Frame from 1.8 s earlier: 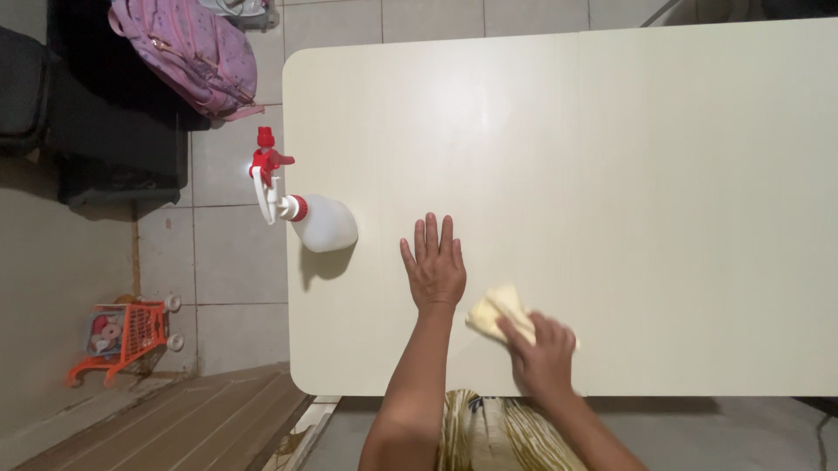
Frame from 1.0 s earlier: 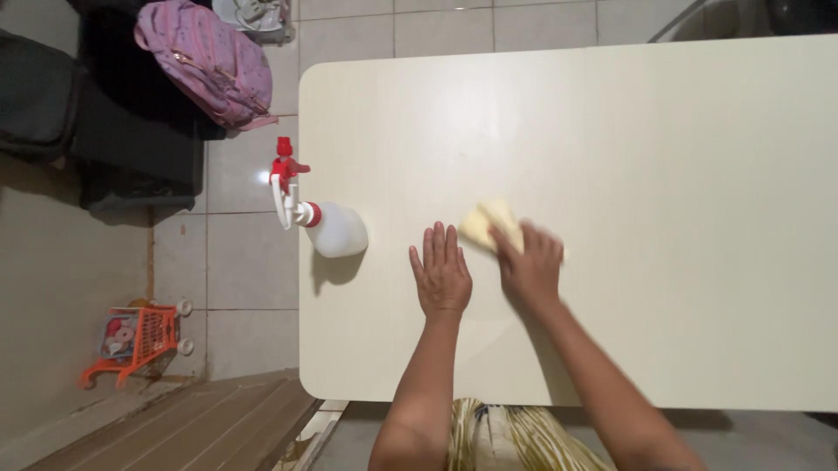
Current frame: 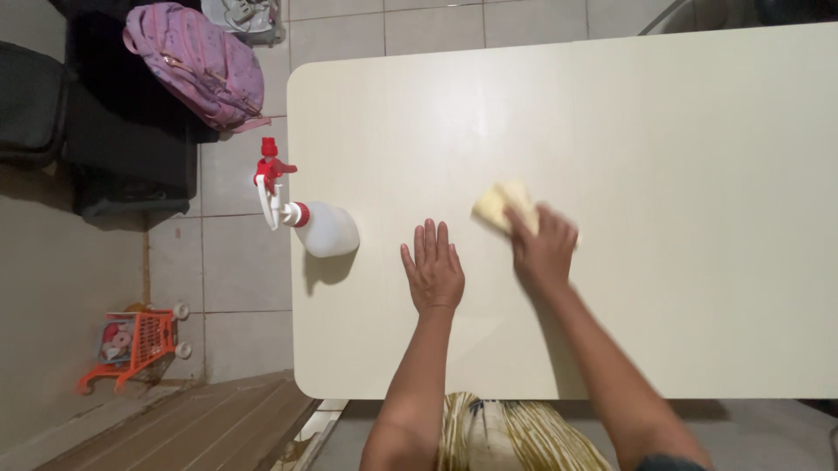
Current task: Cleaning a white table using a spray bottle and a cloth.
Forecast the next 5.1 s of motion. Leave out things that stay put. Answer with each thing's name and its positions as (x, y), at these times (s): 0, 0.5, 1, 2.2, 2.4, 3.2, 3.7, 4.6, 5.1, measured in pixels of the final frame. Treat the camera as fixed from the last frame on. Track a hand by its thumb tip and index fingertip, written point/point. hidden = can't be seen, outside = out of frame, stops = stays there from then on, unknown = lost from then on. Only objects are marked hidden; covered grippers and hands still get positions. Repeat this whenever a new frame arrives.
pale yellow cloth: (515, 213) (459, 287) (469, 320) (470, 251) (474, 158) (479, 249) (478, 216) (498, 183) (491, 291)
left hand: (453, 248)/(441, 223) (491, 305)/(485, 272) (490, 336)/(479, 302) (473, 261)/(493, 236) (494, 162)/(497, 135) (488, 256)/(504, 231) (494, 227)/(500, 197) (514, 195)/(520, 164) (493, 300)/(517, 278)
right hand: (513, 235)/(507, 212) (475, 327)/(471, 307) (539, 231)/(557, 205) (539, 230)/(559, 204) (541, 230)/(561, 204) (546, 230)/(561, 205) stops

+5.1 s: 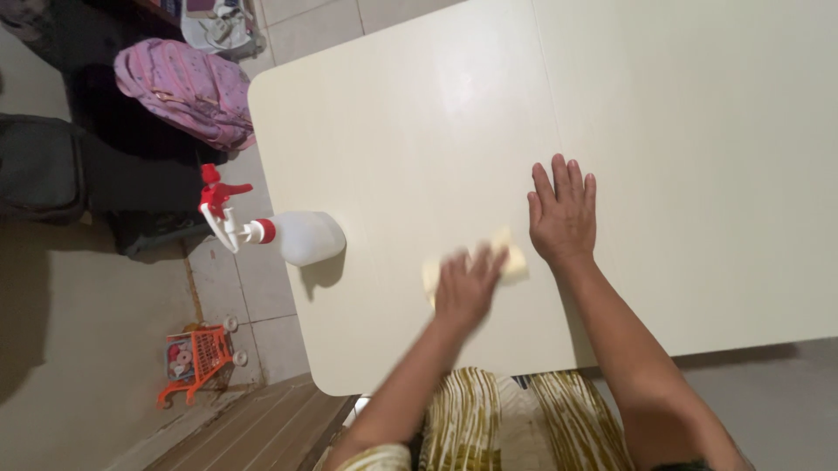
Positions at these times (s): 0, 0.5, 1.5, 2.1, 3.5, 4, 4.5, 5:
pale yellow cloth: (479, 268) (468, 193) (443, 198) (463, 189) (463, 185) (485, 273) (476, 181) (479, 277)
left hand: (484, 276)/(504, 251) (487, 200)/(487, 170) (459, 205)/(461, 174) (475, 194)/(482, 167) (483, 190)/(485, 160) (491, 280)/(511, 255) (496, 187)/(496, 155) (483, 289)/(501, 262)

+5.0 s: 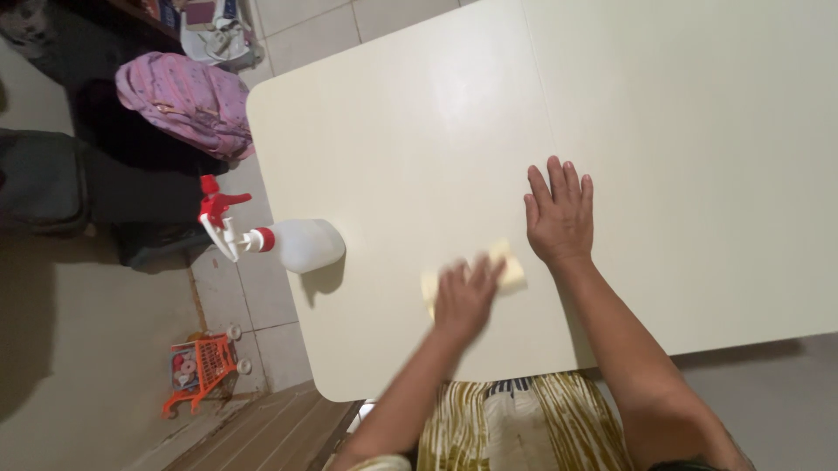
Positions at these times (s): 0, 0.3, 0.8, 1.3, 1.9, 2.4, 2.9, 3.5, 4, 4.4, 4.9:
pale yellow cloth: (478, 277) (446, 140) (488, 316) (444, 149) (476, 317) (435, 142) (472, 322) (432, 141) (472, 325) (435, 166) (459, 241)
left hand: (483, 289)/(500, 261) (467, 142)/(463, 112) (505, 329)/(512, 301) (466, 151)/(463, 122) (497, 330)/(502, 301) (458, 147)/(451, 118) (488, 332)/(492, 299) (453, 144)/(445, 115) (488, 333)/(495, 305) (456, 171)/(452, 140) (476, 249)/(477, 218)

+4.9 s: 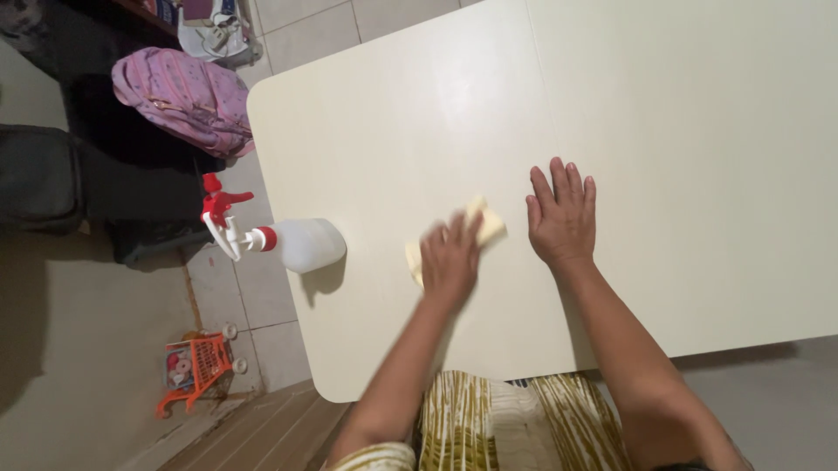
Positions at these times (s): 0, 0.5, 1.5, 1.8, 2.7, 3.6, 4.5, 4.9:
pale yellow cloth: (460, 238) (451, 219) (472, 243) (466, 134) (445, 153) (460, 224) (486, 310) (450, 136)
left hand: (476, 246)/(478, 215) (470, 226)/(471, 195) (486, 252)/(494, 222) (488, 145)/(483, 115) (464, 158)/(461, 128) (477, 234)/(479, 203) (500, 322)/(513, 298) (477, 140)/(465, 110)

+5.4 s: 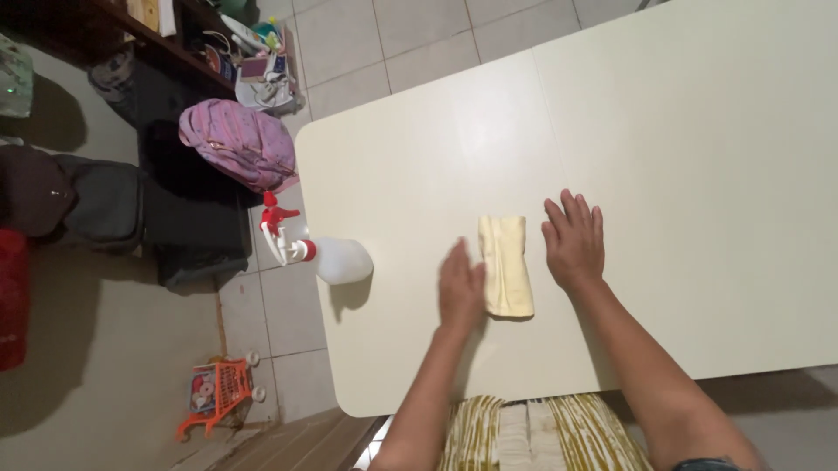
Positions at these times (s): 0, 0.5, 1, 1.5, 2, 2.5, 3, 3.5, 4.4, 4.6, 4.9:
pale yellow cloth: (505, 266) (513, 184) (475, 301) (610, 194) (609, 191) (605, 191) (609, 191) (573, 227) (484, 202) (512, 313) (530, 253)
white spray bottle with red nozzle: (331, 256) (331, 256) (331, 256) (400, 271) (439, 319) (417, 320) (374, 206) (372, 224) (358, 235) stops
left hand: (487, 266)/(467, 238) (445, 281)/(428, 262) (330, 245)/(262, 263) (395, 240)/(358, 211) (494, 288)/(488, 266) (480, 284)/(464, 275) (369, 161)/(352, 148) (392, 237)/(346, 236) (458, 279)/(437, 258) stops
right hand: (543, 224)/(548, 200) (508, 210)/(511, 176) (482, 328)/(478, 306) (603, 215)/(610, 196) (602, 216)/(609, 197) (601, 217)/(606, 196) (602, 217)/(608, 197) (578, 251)/(575, 234) (495, 222)/(486, 206) (524, 336)/(511, 319) (540, 269)/(531, 254)

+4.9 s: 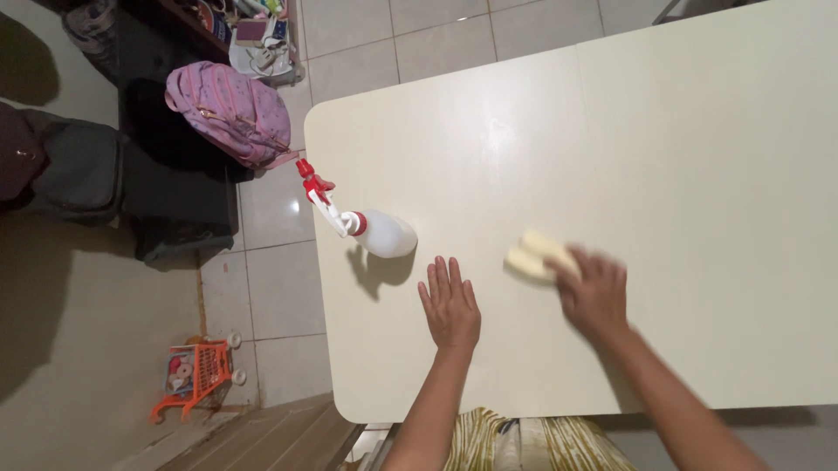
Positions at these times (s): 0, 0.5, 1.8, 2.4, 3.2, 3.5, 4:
pale yellow cloth: (549, 263) (505, 132) (557, 346) (539, 364) (521, 320) (524, 338) (492, 227)
left hand: (467, 284)/(450, 260) (467, 286)/(451, 263) (470, 326)/(452, 301) stops
right hand: (558, 279)/(550, 264) (508, 155)/(502, 139) (565, 364)/(554, 349) (550, 387)/(537, 368) (526, 343)/(515, 324) (529, 363)/(519, 343) (497, 252)/(488, 232)

